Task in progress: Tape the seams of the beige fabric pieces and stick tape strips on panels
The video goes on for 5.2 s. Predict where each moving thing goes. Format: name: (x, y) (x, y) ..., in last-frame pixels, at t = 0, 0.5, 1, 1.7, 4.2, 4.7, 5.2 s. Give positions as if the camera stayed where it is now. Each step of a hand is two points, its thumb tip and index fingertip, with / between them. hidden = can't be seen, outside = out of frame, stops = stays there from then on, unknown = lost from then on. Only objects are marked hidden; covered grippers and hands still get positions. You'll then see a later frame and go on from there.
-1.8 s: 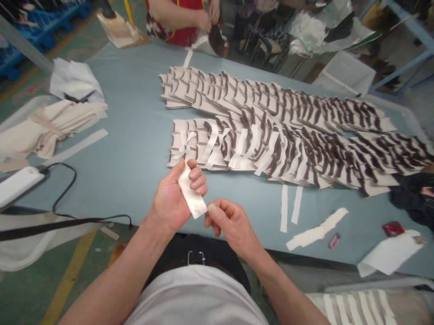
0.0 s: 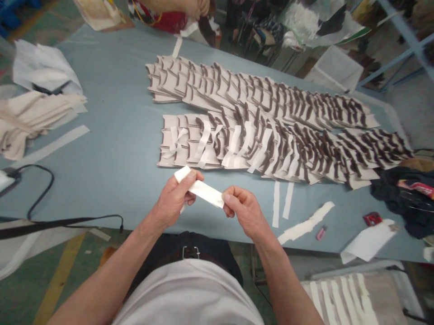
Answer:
bundle of white tape strips: (199, 188) (187, 183) (177, 175) (186, 184) (204, 214) (183, 201) (182, 203)
white tape strip: hidden hidden hidden hidden (266, 140) (307, 161) (287, 189)
left hand: (202, 172)/(201, 182) (195, 165)/(193, 172) (193, 165)/(194, 174) (194, 172)/(198, 179) (204, 235)/(199, 256) (193, 205)/(189, 223) (193, 195)/(188, 209)
right hand: (219, 194)/(226, 207) (225, 210)/(219, 215) (207, 219)/(217, 224) (189, 193)/(200, 207) (272, 133)/(276, 133) (342, 161)/(340, 169) (301, 191)/(302, 197)

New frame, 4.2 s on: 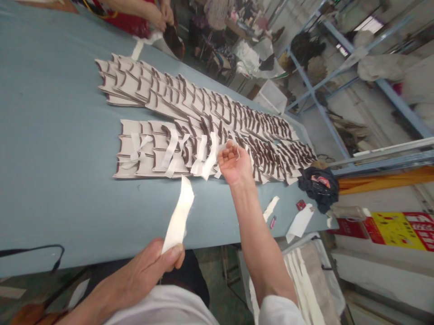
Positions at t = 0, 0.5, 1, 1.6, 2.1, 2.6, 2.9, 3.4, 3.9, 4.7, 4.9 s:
bundle of white tape strips: (176, 226) (152, 216) (150, 219) (155, 220) (158, 218) (166, 226) (164, 225) (163, 232) (162, 220) (181, 226) (172, 235)
white tape strip: (229, 151) (259, 168) (247, 192) (234, 195) (229, 202) stops
twisted white tape strip: hidden hidden hidden hidden hidden hidden hidden hidden (193, 190) (222, 175) (265, 155)
left hand: (178, 247)/(173, 273) (165, 218)/(160, 239) (163, 207)/(158, 223) (168, 209)/(162, 222) (170, 205)/(164, 219) (172, 199)/(167, 212) (171, 197)/(170, 211) (166, 210)/(171, 223) (170, 228)/(171, 246) (179, 244)/(172, 268) (175, 246)/(168, 270)
right hand: (234, 146)/(237, 146) (280, 166)/(280, 172) (258, 192)/(259, 196) (236, 207)/(234, 207) (228, 216)/(229, 216) (228, 220)/(224, 225) (178, 227)/(175, 232) (164, 233)/(173, 247) (198, 183)/(204, 196) (251, 158)/(256, 162) (285, 159)/(290, 165)

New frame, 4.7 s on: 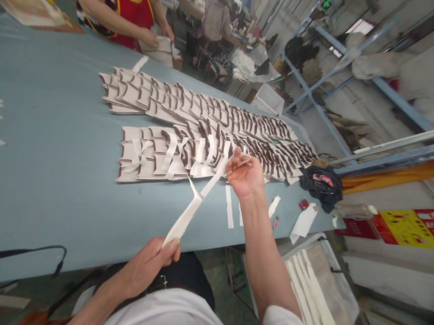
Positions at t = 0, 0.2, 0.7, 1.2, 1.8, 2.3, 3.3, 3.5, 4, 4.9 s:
bundle of white tape strips: (180, 224) (171, 233) (148, 221) (139, 228) (147, 223) (147, 221) (147, 218) (149, 217) (151, 214) (151, 214)
twisted white tape strip: (218, 173) (259, 153) (257, 187) (240, 194) (213, 211) (215, 213) (208, 210) (209, 210) (209, 204) (217, 196)
left hand: (178, 240)/(171, 266) (174, 243)/(168, 268) (160, 222)/(158, 238) (153, 224)/(150, 235) (159, 215)/(156, 228) (160, 213)/(157, 225) (161, 212)/(158, 224) (163, 210)/(161, 221) (167, 209)/(163, 220) (164, 206)/(163, 218)
right hand: (246, 156)/(250, 159) (278, 156)/(282, 161) (276, 188)/(271, 191) (244, 197)/(239, 200) (214, 223)/(217, 222) (225, 235)/(229, 235) (208, 205)/(211, 202) (207, 211)/(211, 207) (210, 207)/(213, 206) (225, 189)/(227, 190)

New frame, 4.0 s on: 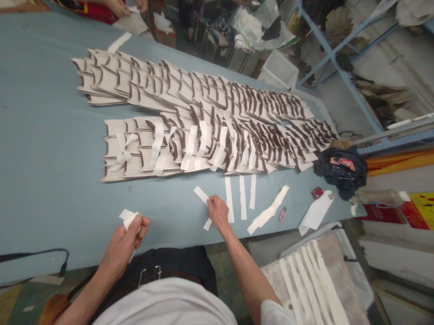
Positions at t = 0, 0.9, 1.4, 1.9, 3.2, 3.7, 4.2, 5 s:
bundle of white tape strips: (130, 221) (128, 221) (123, 235) (111, 236) (113, 223) (135, 219) (116, 247) (133, 231)
twisted white tape strip: (205, 200) (211, 192) stops
left hand: (147, 215)/(147, 224) (143, 212)/(145, 223) (126, 204)/(133, 210) (104, 205)/(124, 202) (102, 190)/(112, 192) (147, 237)/(159, 242) (117, 273)/(119, 292) (130, 218)/(155, 225)
right hand: (207, 202)/(211, 200) (222, 183)/(225, 183) (179, 217)/(181, 221) (109, 252)/(136, 253) (139, 223)/(153, 240) (157, 209)/(139, 231) (116, 241)/(118, 215) (125, 197)/(141, 198)

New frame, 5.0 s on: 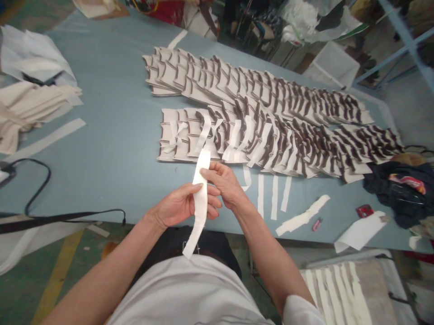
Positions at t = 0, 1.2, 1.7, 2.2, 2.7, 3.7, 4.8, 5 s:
bundle of white tape strips: (201, 197) (197, 196) (192, 192) (211, 210) (201, 227) (178, 195) (184, 190) (185, 188)
white tape strip: hidden hidden hidden (248, 165) (286, 168) (248, 165) (220, 195) (220, 195)
left hand: (203, 185)/(217, 196) (201, 176)/(206, 189) (196, 204)/(208, 192) (201, 221)/(206, 231) (197, 230)/(190, 241) (190, 198)/(188, 195) (187, 180)/(195, 176) (186, 178)/(196, 172)
right hand: (198, 168)/(202, 173) (209, 186)/(206, 192) (203, 191)/(202, 199) (262, 148)/(259, 155) (310, 146)/(305, 148) (261, 155)/(256, 162) (223, 194)/(226, 192) (200, 203)/(201, 196)

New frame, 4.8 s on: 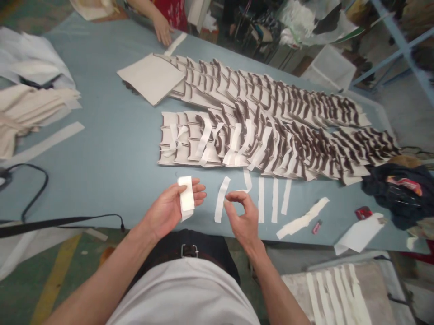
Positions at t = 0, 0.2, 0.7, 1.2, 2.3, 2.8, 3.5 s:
bundle of white tape strips: (186, 197) (187, 195) (188, 197) (192, 200) (178, 205) (171, 215) (165, 195)
white tape strip: hidden hidden hidden hidden (255, 167) (300, 163) (243, 173)
left hand: (189, 187)/(197, 182) (188, 184)/(198, 179) (191, 189)/(199, 184) (199, 192)/(206, 194) (178, 212)/(176, 222) (175, 216)/(173, 225) (171, 196)/(170, 196)
right hand: (225, 200)/(228, 198) (203, 211)/(204, 205) (193, 205)/(192, 200) (200, 199)/(197, 205) (285, 147)/(283, 155) (332, 151)/(324, 164) (263, 153)/(256, 164)

